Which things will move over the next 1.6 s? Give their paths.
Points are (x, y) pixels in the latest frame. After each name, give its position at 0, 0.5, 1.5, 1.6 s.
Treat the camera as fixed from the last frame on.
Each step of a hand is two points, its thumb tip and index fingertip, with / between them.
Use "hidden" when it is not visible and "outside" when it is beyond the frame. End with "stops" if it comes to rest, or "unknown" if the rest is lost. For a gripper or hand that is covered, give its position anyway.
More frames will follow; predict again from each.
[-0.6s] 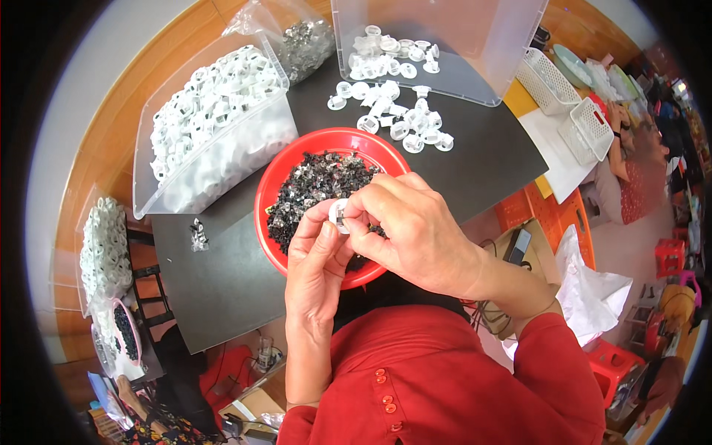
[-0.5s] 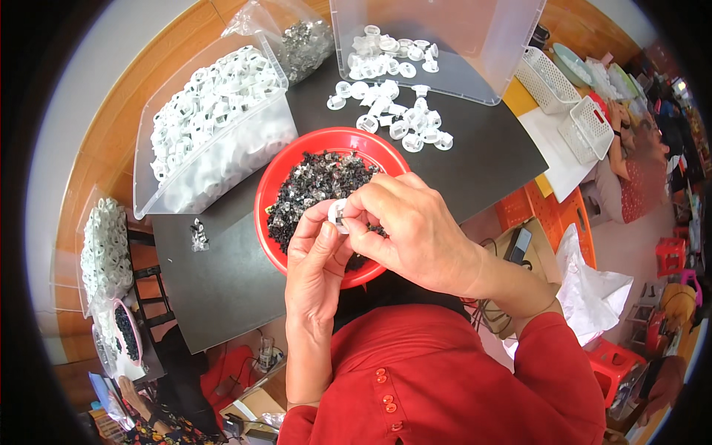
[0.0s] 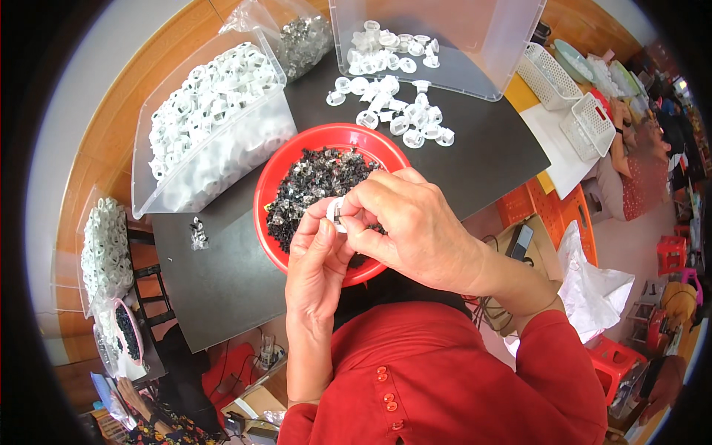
left hand: (323, 218)/(332, 200) (327, 225)/(319, 202) (342, 235)/(332, 211) (341, 236)/(330, 210)
right hand: (353, 225)/(363, 218) (351, 223)/(356, 213) (355, 216)/(350, 207) (359, 209)/(354, 202)

